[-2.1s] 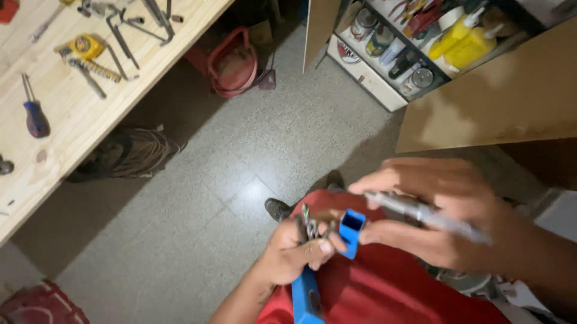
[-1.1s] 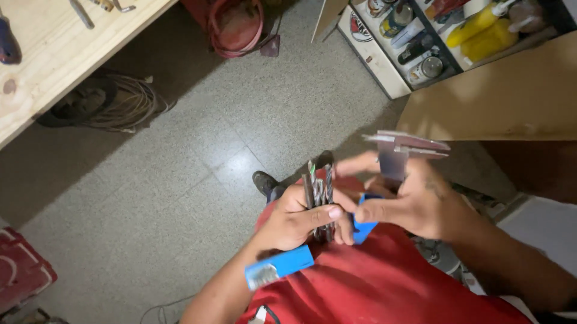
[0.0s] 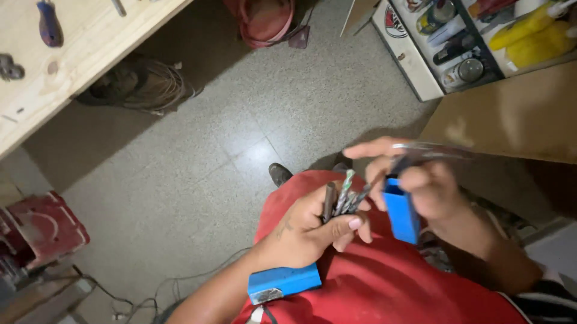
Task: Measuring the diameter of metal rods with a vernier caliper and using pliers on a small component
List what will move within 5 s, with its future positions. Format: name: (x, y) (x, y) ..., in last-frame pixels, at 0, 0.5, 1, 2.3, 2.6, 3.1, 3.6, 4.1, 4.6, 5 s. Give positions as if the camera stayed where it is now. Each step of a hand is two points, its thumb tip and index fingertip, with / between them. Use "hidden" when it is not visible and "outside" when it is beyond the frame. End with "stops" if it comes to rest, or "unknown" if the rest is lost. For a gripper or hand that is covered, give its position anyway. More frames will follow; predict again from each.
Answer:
steel vernier caliper: (419, 155) (367, 147) (338, 141) (338, 211) (330, 224) (343, 222) (350, 225) (348, 247) (336, 263) (321, 242)
plain blue plastic case half: (401, 212) (381, 199) (363, 186) (324, 232) (307, 240) (309, 238) (315, 241) (308, 246) (306, 241) (298, 237)
blue plastic case half with label: (284, 283) (273, 275) (273, 264) (310, 288) (303, 300) (295, 296) (302, 298) (291, 302) (291, 306) (288, 310)
bunch of metal drill bits: (343, 200) (329, 197) (319, 192) (188, 304) (171, 294) (196, 219) (210, 214) (203, 215) stops
left hand: (357, 220)/(362, 208) (350, 219)/(360, 201) (343, 217)/(355, 193) (224, 301)/(242, 295) (202, 319)/(228, 284) (196, 228)/(225, 221) (226, 228)/(231, 205) (248, 230)/(219, 202) (254, 220)/(215, 201) (220, 236)/(222, 196)
right hand: (409, 181)/(350, 152) (331, 174)/(315, 178) (310, 157)/(300, 161) (340, 264)/(327, 218) (330, 267)/(316, 227) (327, 264)/(322, 221) (333, 273)/(317, 227) (315, 282)/(307, 235) (300, 269)/(305, 239) (295, 263)/(300, 229)

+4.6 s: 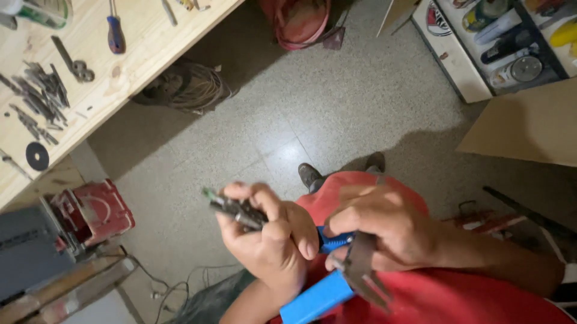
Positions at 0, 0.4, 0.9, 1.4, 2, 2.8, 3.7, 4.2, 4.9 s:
steel vernier caliper: (362, 263) (349, 241) (360, 234) (371, 234) (364, 212) (363, 194) (296, 236) (280, 233) (274, 241)
plain blue plastic case half: (334, 239) (325, 235) (330, 234) (337, 224) (329, 215) (325, 209) (274, 232) (267, 223) (259, 240)
blue plastic case half with label: (316, 299) (314, 301) (324, 298) (334, 290) (315, 285) (199, 256) (194, 191) (229, 204) (239, 228)
bunch of metal drill bits: (238, 211) (239, 210) (252, 217) (262, 216) (285, 206) (320, 190) (258, 216) hidden hidden
left hand: (286, 216)/(251, 195) (256, 226)/(258, 191) (310, 210)/(265, 211) (291, 198)/(277, 214) (257, 199)/(253, 181) (194, 244)/(223, 244) (191, 213)/(219, 188) (238, 221)/(243, 195) (246, 244)/(252, 219)
right hand: (327, 265)/(333, 237) (323, 259)/(329, 228) (327, 252)/(321, 229) (327, 252)/(340, 218) (319, 236)/(336, 205) (331, 209)/(321, 175) (261, 236)/(266, 215) (250, 227)/(255, 209) (245, 253)/(262, 232)

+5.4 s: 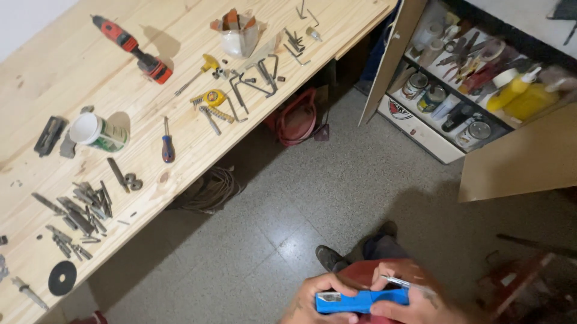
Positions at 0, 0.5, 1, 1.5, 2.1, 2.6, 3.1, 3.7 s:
steel vernier caliper: (398, 282) (396, 245) (530, 124) (516, 180) (503, 179) (503, 189) (507, 178) (497, 174)
plain blue plastic case half: (389, 299) (395, 256) (493, 134) outside outside stops
blue plastic case half with label: (343, 302) (365, 256) (458, 135) outside outside outside stops
single metal drill bit: hidden outside outside outside outside outside (557, 36) outside
left hand: (353, 318)/(350, 295) (343, 254)/(351, 250) (412, 163)/(407, 157) (560, 62)/(546, 65) (570, 51)/(557, 56) (540, 44)/(536, 47) (548, 49)/(536, 53) outside
right hand: (368, 306)/(379, 293) (379, 241)/(384, 252) (519, 116)/(503, 132) (510, 172)/(511, 187) (502, 176)/(497, 184) (503, 184)/(492, 186) (508, 178)/(501, 183) (496, 173)/(493, 181)

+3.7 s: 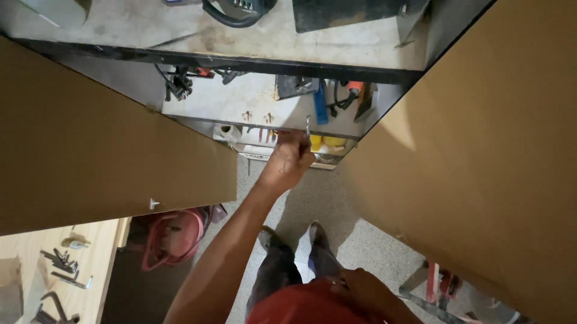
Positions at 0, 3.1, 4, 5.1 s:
steel vernier caliper: (335, 282) (349, 267) (401, 315) outside
single metal drill bit: (308, 131) (334, 86) hidden outside
left hand: (308, 154)/(300, 158) outside (318, 118)/(318, 116) outside
right hand: (332, 288)/(337, 288) (353, 273)/(360, 273) (401, 323)/outside outside

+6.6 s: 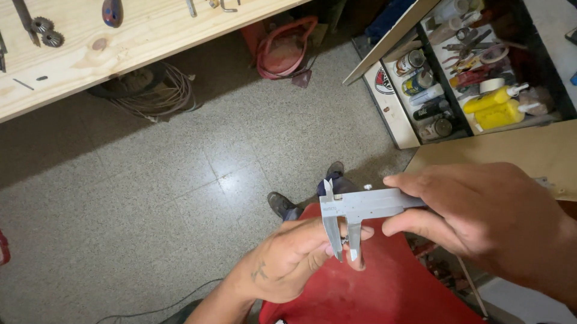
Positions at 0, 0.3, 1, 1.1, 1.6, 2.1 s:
left hand: (335, 248)/(365, 234) (332, 243)/(356, 245) (331, 243)/(353, 240) (332, 243)/(354, 239) (331, 237)/(359, 232) (332, 235)/(357, 226)
right hand: (390, 237)/(393, 182) (391, 238)/(395, 187) (393, 242)/(400, 191) stops

